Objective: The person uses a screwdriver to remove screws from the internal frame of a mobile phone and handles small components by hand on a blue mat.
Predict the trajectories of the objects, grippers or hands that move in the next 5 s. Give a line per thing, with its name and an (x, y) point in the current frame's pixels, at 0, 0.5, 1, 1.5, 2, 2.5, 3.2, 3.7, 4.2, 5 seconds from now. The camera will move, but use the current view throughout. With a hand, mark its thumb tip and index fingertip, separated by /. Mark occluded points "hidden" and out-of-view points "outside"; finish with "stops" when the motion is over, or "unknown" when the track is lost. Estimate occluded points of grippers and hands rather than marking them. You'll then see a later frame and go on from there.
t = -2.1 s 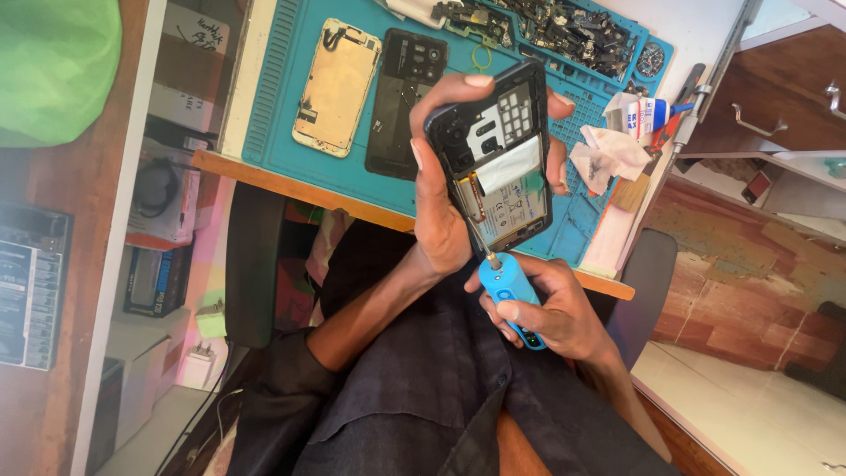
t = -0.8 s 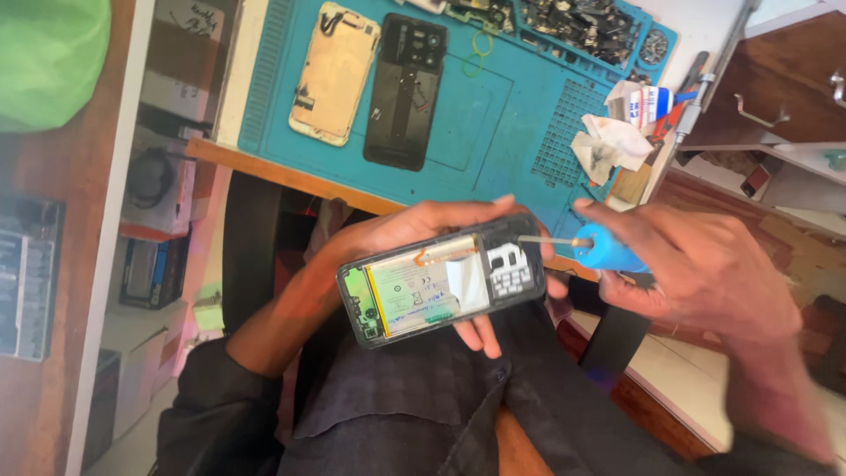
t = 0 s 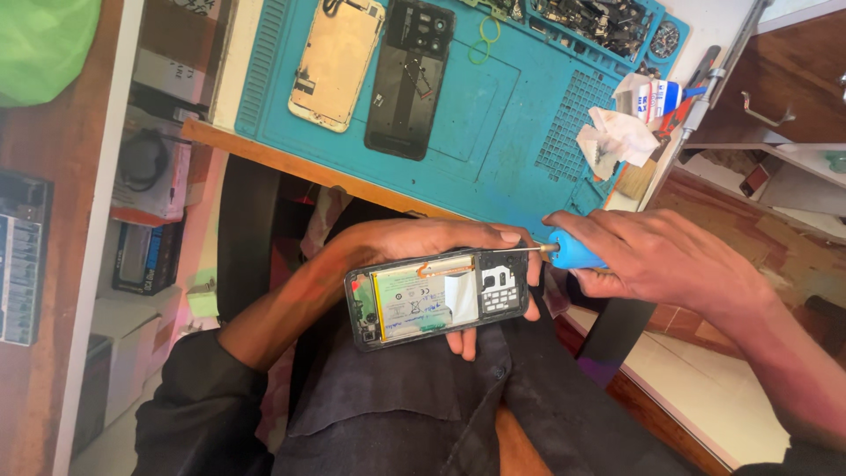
opened phone with exposed battery: (438, 295) (435, 295) (440, 294) (439, 295) (442, 295) (438, 287) (429, 279) (434, 276) stops
blue electric screwdriver: (578, 251) (574, 251) (570, 257) (567, 256) (563, 260) (573, 251) (600, 243) (594, 238) (598, 234) (606, 230)
left hand: (510, 237)/(533, 283) (507, 236)/(530, 288) (511, 234)/(535, 289) (511, 236)/(531, 285) (511, 242)/(531, 300) (507, 226)/(534, 265) (503, 221)/(526, 274) (509, 214)/(532, 269) stops
right hand: (580, 274)/(559, 221) (581, 266)/(556, 219) (576, 277)/(548, 225) (570, 280)/(543, 226) (563, 289)/(537, 230) (576, 279)/(552, 227) (604, 271)/(579, 212) (597, 260)/(575, 205) (603, 255)/(581, 203) (606, 251)/(588, 197)

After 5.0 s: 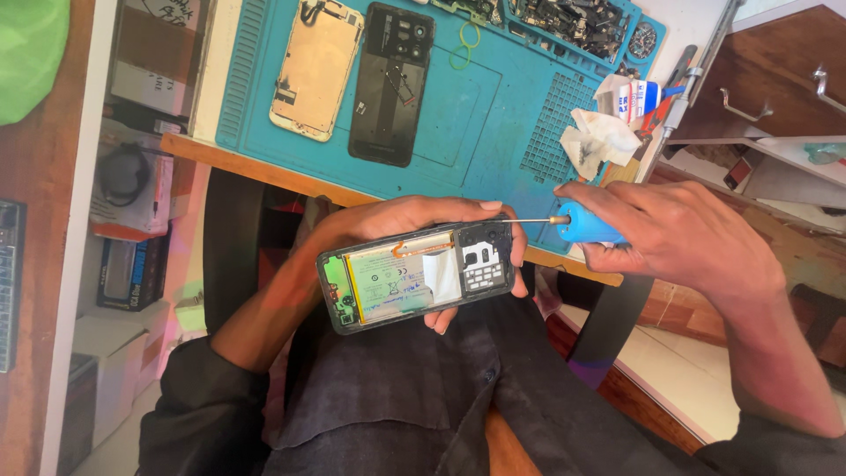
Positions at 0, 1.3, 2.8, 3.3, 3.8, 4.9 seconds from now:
opened phone with exposed battery: (416, 275) (419, 275) (441, 268) (449, 274) (446, 274) (436, 284)
blue electric screwdriver: (588, 225) (576, 232) (612, 226) (611, 220) (616, 219) (621, 224)
left hand: (490, 208)/(515, 265) (455, 153)/(524, 257) (486, 199)/(528, 223) (517, 244)/(533, 231) (516, 243)/(525, 232) (513, 279)/(532, 243)
right hand: (590, 246)/(570, 192) (582, 253)/(550, 200) (603, 248)/(584, 187) (607, 252)/(595, 177) (607, 249)/(604, 177) (618, 237)/(600, 186)

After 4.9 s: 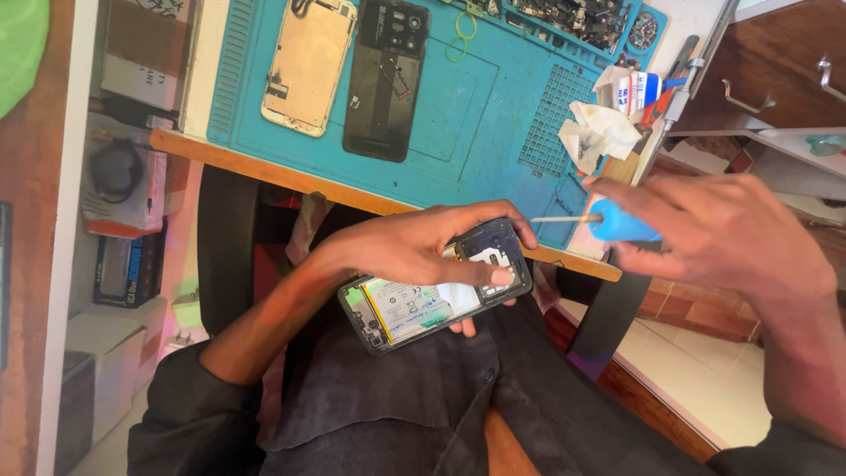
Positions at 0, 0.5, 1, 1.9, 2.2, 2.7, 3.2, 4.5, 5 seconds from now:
opened phone with exposed battery: (435, 284) (436, 286) (435, 288) (440, 275) (450, 253) (460, 240) (463, 239) (459, 231) (457, 248)
blue electric screwdriver: (623, 222) (607, 215) (608, 208) (606, 215) (588, 227) (580, 231) (579, 228) (576, 230) (581, 205)
left hand: (513, 280)/(533, 242) (516, 238)/(522, 256) (512, 233)/(522, 256) (503, 208)/(518, 234) (501, 181)/(520, 198) (502, 166)/(524, 178) (516, 194)/(521, 180) (514, 200)/(504, 168) (518, 227)/(517, 199)
right hand: (620, 235)/(602, 183) (604, 242)/(587, 179) (605, 242)/(588, 172) (598, 244)/(588, 177) (578, 247)/(575, 188) (565, 250)/(573, 190) (563, 246)/(571, 188) (557, 244)/(567, 186) (561, 219)/(576, 158)

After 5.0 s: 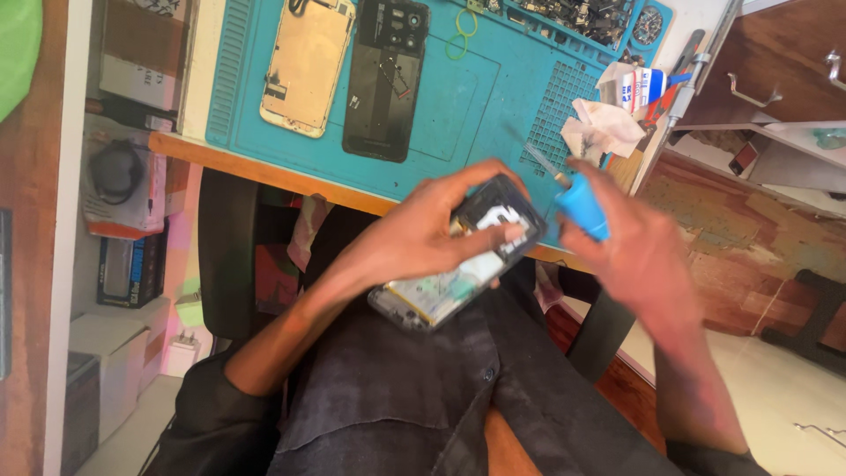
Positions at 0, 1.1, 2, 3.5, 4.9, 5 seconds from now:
opened phone with exposed battery: (456, 253) (451, 229) (448, 232) (455, 235) (482, 173) (483, 177)
blue electric screwdriver: (582, 208) (570, 236) (566, 229) (566, 234) (564, 241) (565, 242)
left hand: (517, 232)/(517, 203) (504, 193)/(495, 156) (498, 199)/(491, 163) (514, 191)/(503, 170) (526, 122)/(487, 74) (519, 131)/(480, 78)
right hand: (561, 222)/(576, 161) (551, 251)/(557, 194) (546, 245)/(550, 192) (553, 252)/(549, 193) (557, 217)/(557, 168) (562, 215)/(559, 164)

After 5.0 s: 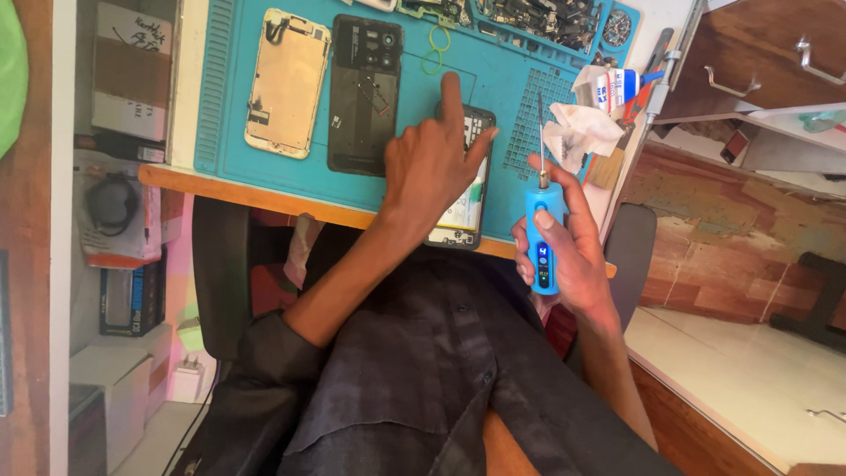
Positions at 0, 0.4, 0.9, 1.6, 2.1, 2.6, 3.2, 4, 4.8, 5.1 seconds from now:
blue electric screwdriver: (545, 237) (536, 237) (513, 239) (519, 252) (551, 262) (559, 284) (526, 280) (525, 325) (603, 214) (726, 182)
left hand: (493, 132)/(451, 83) (513, 130)/(524, 114) (533, 141)/(556, 146) (519, 155)/(546, 157) (554, 170)/(587, 169) (538, 177)/(570, 231) (503, 167)/(544, 176) (276, 96)/(366, 87) (533, 207)/(522, 200) (489, 180)/(471, 147)
right hand: (538, 210)/(534, 161) (556, 205)/(517, 172) (513, 232)/(526, 169) (538, 264)/(504, 202) (598, 258)/(512, 239) (600, 251)/(531, 292) (574, 269)/(482, 272) (565, 294)/(476, 310) (555, 199)/(607, 175) (682, 171)/(730, 155)

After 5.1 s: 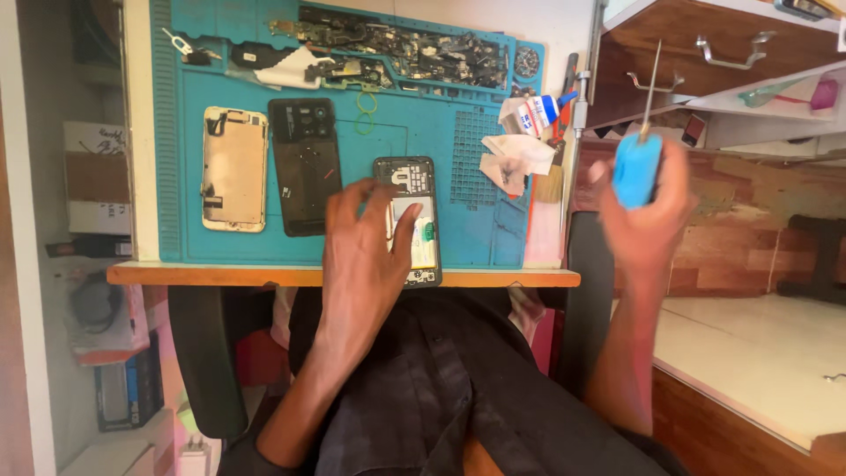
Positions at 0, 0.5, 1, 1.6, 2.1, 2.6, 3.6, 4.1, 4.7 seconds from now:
opened phone with exposed battery: (407, 222) (398, 218) (428, 248) (413, 276) (413, 272) (408, 270) (408, 274) (402, 274) (394, 237)
blue electric screwdriver: (636, 169) (658, 177) (499, 236) (545, 237) (545, 237) (543, 232) (529, 229) (546, 211) (481, 269)
left hand: (417, 213)/(394, 187) (439, 237)/(388, 147) (448, 257)/(429, 182) (440, 259)/(446, 178) (436, 252)/(446, 181) (432, 246)/(445, 185) (435, 252)/(453, 195) (427, 248)/(437, 182) (420, 209)/(421, 176)
right hand: (596, 167)/(633, 145) (633, 155)/(681, 136) (486, 232)/(487, 191) (535, 255)/(518, 194) (539, 254)/(516, 191) (533, 251)/(513, 188) (526, 250)/(502, 184) (524, 231)/(518, 160) (462, 283)/(460, 224)

